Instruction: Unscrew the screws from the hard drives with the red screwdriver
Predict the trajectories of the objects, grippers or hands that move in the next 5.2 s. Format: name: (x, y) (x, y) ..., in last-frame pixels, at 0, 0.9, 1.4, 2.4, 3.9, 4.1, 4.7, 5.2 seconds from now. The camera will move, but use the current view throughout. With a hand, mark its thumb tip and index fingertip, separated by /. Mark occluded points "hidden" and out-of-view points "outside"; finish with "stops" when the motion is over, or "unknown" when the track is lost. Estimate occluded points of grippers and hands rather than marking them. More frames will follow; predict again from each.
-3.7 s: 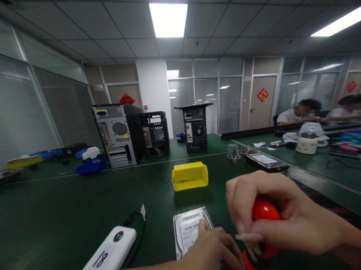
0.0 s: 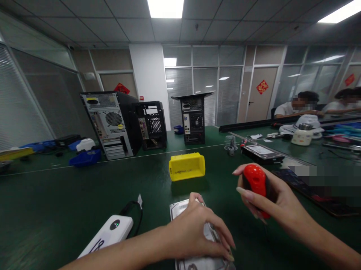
red and black screwdriver: (257, 191) (258, 197) (259, 199) (298, 193) (258, 211) (248, 209) (258, 216) (258, 221)
left hand: (236, 263)/(233, 254) outside outside outside outside outside outside outside
right hand: (238, 187)/(234, 175) (234, 194)/(233, 181) (235, 197)/(235, 187) (302, 170)/(289, 156) (283, 181)/(231, 170) (260, 178)/(229, 161) (245, 205)/(244, 173) (287, 196)/(247, 171)

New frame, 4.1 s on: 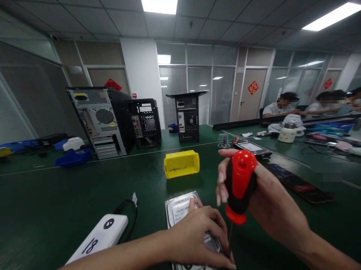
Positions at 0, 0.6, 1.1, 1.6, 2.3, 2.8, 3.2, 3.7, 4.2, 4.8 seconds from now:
red and black screwdriver: (239, 195) (248, 199) (248, 203) (259, 205) (249, 190) (254, 195) (250, 195) (248, 188) (251, 192) (245, 191)
left hand: outside/(231, 261) outside/(228, 262) outside/(233, 264) outside/(229, 266) outside/(229, 262) outside/(229, 265) outside/(226, 262) (232, 268)/(225, 256) outside/(227, 256) outside/(225, 257)
right hand: (250, 167)/(222, 154) (237, 190)/(236, 163) (272, 180)/(239, 161) (284, 175)/(247, 156) (280, 171)/(244, 148) (257, 187)/(254, 158) (274, 164)/(243, 154) (280, 164)/(248, 157) (260, 177)/(248, 156) (262, 165)/(237, 150)

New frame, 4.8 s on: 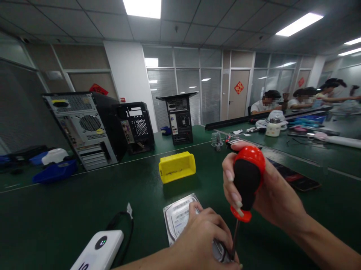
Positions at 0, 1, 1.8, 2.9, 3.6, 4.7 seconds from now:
red and black screwdriver: (245, 191) (247, 193) (247, 195) (250, 195) (254, 194) (254, 194)
left hand: outside/(230, 261) outside/(235, 265) outside/(233, 269) outside outside/(236, 267) outside/(231, 262)
right hand: (260, 161)/(234, 149) (269, 171)/(233, 155) (254, 203)/(229, 160) (251, 193)/(235, 143) (264, 175)/(250, 152) (270, 162)/(238, 151)

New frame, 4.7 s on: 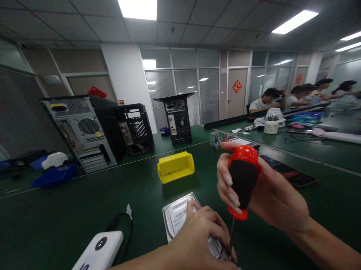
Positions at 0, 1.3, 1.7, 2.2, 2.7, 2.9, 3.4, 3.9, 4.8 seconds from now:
red and black screwdriver: (241, 190) (244, 192) (244, 192) (246, 196) (251, 208) (243, 210) (258, 214) (259, 210) (254, 210)
left hand: outside/(227, 258) outside/(233, 262) outside/(232, 260) outside/(234, 265) outside/(236, 266) outside/(236, 268) outside/(235, 264) outside/(235, 262) outside/(237, 262)
right hand: (256, 158)/(227, 149) (261, 173)/(227, 149) (266, 181)/(227, 150) (249, 191)/(224, 153) (259, 167)/(218, 157) (246, 191)/(217, 161) (270, 177)/(224, 152) (252, 198)/(238, 155) (266, 171)/(223, 152)

